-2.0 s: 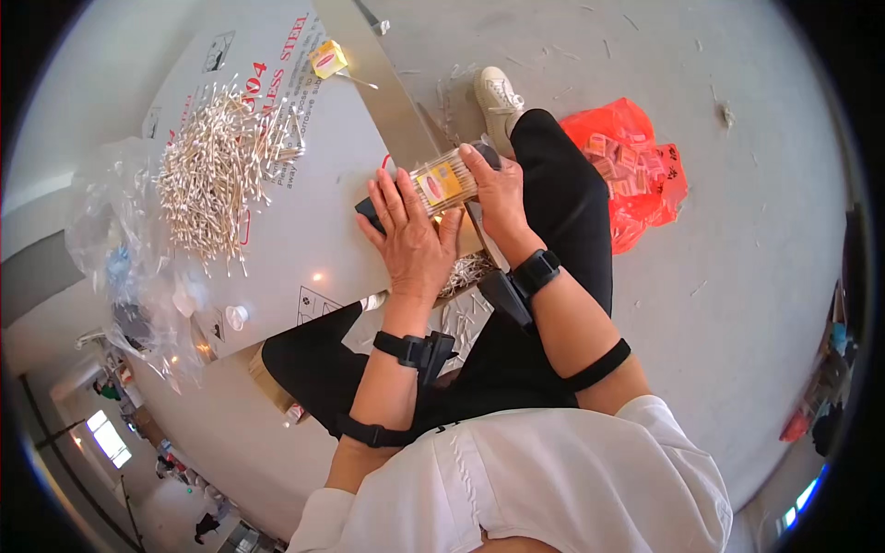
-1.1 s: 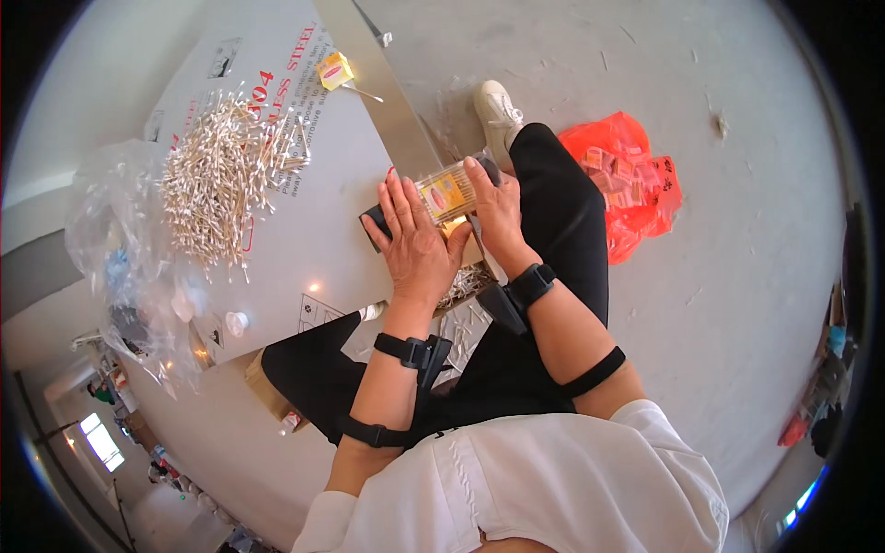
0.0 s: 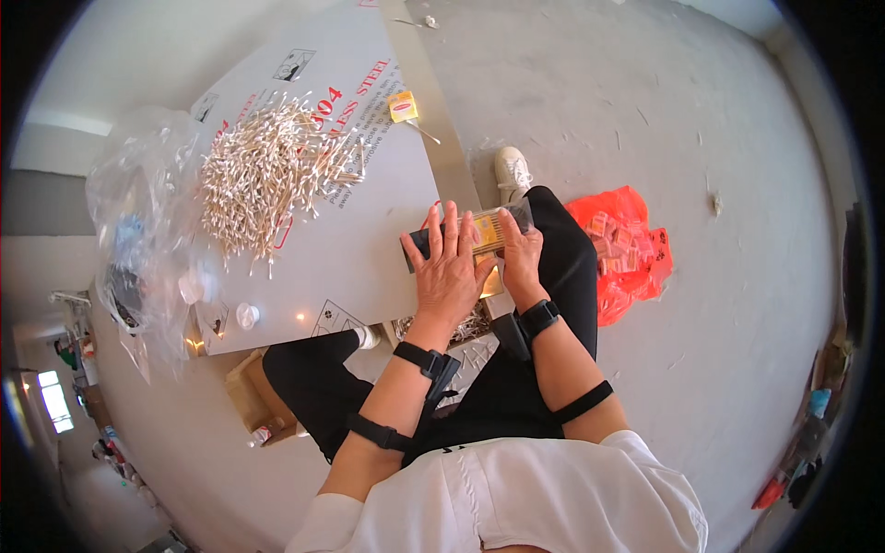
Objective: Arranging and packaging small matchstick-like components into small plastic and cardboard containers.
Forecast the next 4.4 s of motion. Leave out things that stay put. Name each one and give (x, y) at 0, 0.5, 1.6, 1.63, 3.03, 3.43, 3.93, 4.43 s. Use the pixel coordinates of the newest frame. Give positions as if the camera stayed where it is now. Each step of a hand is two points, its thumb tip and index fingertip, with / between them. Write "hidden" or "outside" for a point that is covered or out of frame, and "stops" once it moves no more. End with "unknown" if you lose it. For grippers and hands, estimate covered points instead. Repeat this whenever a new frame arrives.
flat dark guide strip: (418, 247) (395, 255) (382, 255) stops
small bunch of cotton swabs: hidden hidden (359, 227) (360, 230) (379, 257) stops
left hand: (490, 259)/(463, 215) (386, 262)/(375, 239) (340, 240)/(332, 237) (345, 243)/(337, 239) (364, 275)/(349, 260) (369, 232)/(361, 229) (369, 234)/(368, 232) (353, 245)/(356, 240)
right hand: (502, 212)/(497, 218) (483, 231)/(486, 223) (389, 229)/(390, 225) (390, 235)/(391, 232) (409, 263)/(403, 246) (401, 264)/(401, 256) stops

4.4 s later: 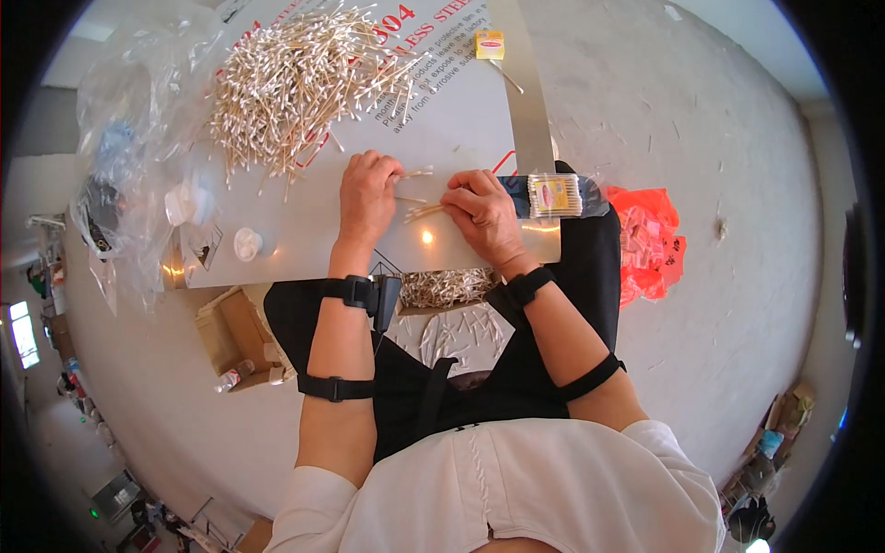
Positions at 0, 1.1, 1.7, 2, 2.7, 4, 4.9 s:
small bunch of cotton swabs: (420, 198) (408, 196) (428, 194) (440, 195) (446, 182) (445, 202) (445, 202)
left hand: (390, 179)/(397, 173) (376, 206)/(374, 194) (399, 195)/(397, 173) (415, 181)/(402, 153) (476, 203)/(437, 151) (410, 134)/(395, 126) (413, 116)/(418, 105)
right hand: (449, 208)/(449, 201) (433, 192)/(437, 182) (461, 190)/(459, 182) (473, 170)/(469, 149) (509, 158)/(490, 142) (482, 167)/(480, 151) (476, 169)/(472, 158)

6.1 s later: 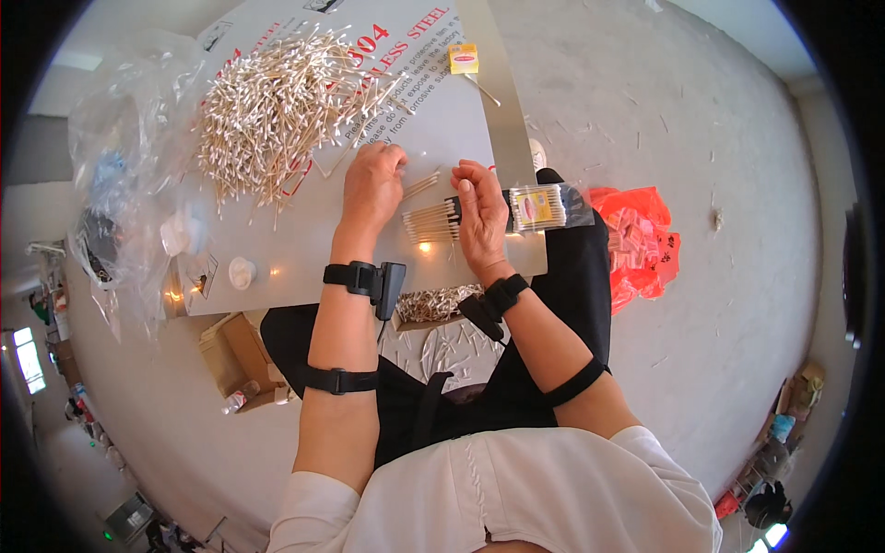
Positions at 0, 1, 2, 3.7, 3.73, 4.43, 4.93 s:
small bunch of cotton swabs: (431, 221) (440, 217) (442, 214) (449, 217) stops
left hand: (399, 170)/(404, 164) (400, 187)/(398, 162) (410, 199)/(390, 168) unknown
right hand: (465, 180)/(460, 169) (479, 175)/(465, 156) (472, 178)/(463, 158) (475, 229)/(473, 223) (475, 229)/(473, 223) (473, 218)/(470, 207) (473, 215)/(468, 205)

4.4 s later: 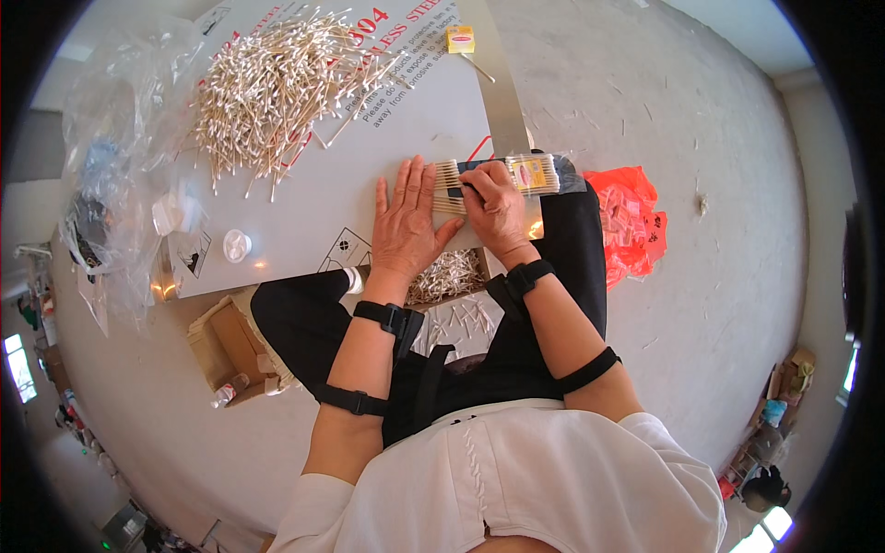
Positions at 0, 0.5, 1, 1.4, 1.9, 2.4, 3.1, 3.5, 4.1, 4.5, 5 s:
flat dark guide strip: (472, 170) (472, 170) (472, 170) (472, 170) (472, 170) (472, 170) (472, 170) (517, 170) (486, 170) (479, 171) (473, 176)
small bunch of cotton swabs: (445, 187) (445, 187) (446, 188) (446, 189) (448, 194) (446, 188) (448, 185) (475, 182) (494, 179) (495, 179) hidden
single cotton swab: hidden hidden hidden (448, 163) (435, 136) stops
right hand: (467, 189)/(464, 178) (467, 185)/(462, 176) (465, 176)/(460, 168) (462, 172)/(458, 168) (460, 131)/(458, 122) (466, 204)/(457, 167) (515, 203)/(530, 151) (508, 215)/(526, 155) (512, 215)/(524, 156) (560, 156)/(547, 147) (541, 157)/(527, 155)

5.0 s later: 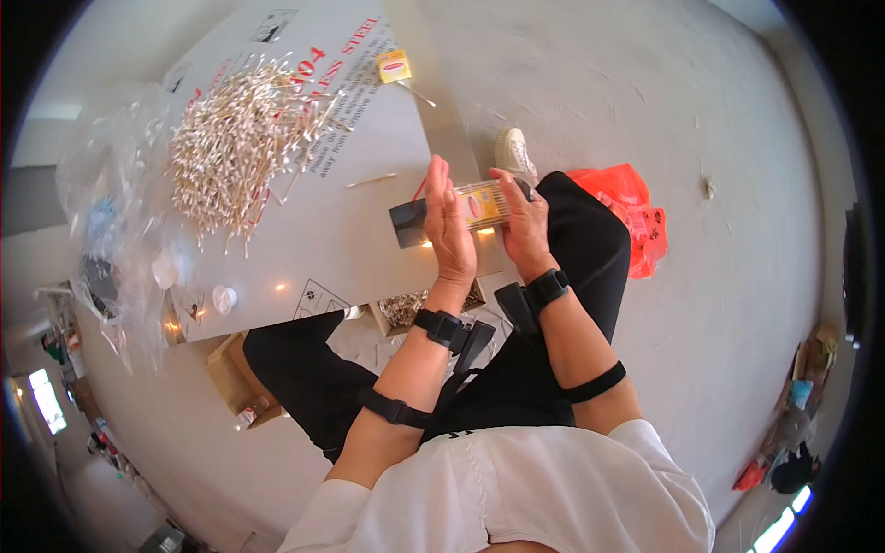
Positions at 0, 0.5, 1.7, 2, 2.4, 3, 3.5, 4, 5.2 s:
small bunch of cotton swabs: hidden hidden (324, 196) (352, 200) (362, 210) (361, 209) (354, 210) (357, 218) (363, 217)
single cotton swab: (371, 181) (371, 181) (361, 227) (357, 242) (364, 239) stops
left hand: (443, 198)/(426, 168) (309, 210)/(289, 203) (323, 208)/(312, 207) (354, 214)/(344, 215) (349, 215)/(341, 211) (341, 219)/(328, 204) (335, 234)/(323, 223) (318, 222)/(312, 218) (356, 228)/(345, 218)
right hand: (505, 176)/(491, 174) (456, 209)/(457, 193) (382, 237)/(380, 234) (384, 228)/(380, 222) (385, 194)/(373, 186) (416, 171)/(420, 168) (413, 271)/(413, 260) (398, 220)/(391, 199) (394, 239)/(394, 231)

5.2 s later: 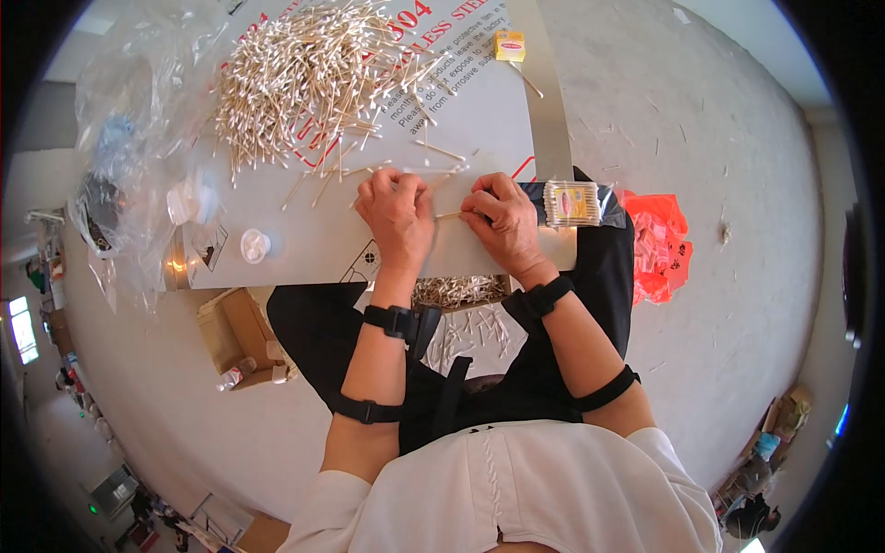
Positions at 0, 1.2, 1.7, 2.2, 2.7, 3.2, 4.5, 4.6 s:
small bunch of cotton swabs: (440, 187) (460, 186) (452, 198) stops
left hand: (424, 197)/(417, 184) (469, 200)/(447, 145) (373, 198)/(348, 180) (388, 167)/(386, 162) (417, 174)/(412, 177) (412, 227)/(403, 213) (408, 185)/(404, 182) (418, 180)/(414, 177)
right hand: (468, 217)/(472, 209) (505, 185)/(505, 166) (480, 209)/(486, 173) (488, 201)/(490, 174) (487, 198)/(490, 175) stops

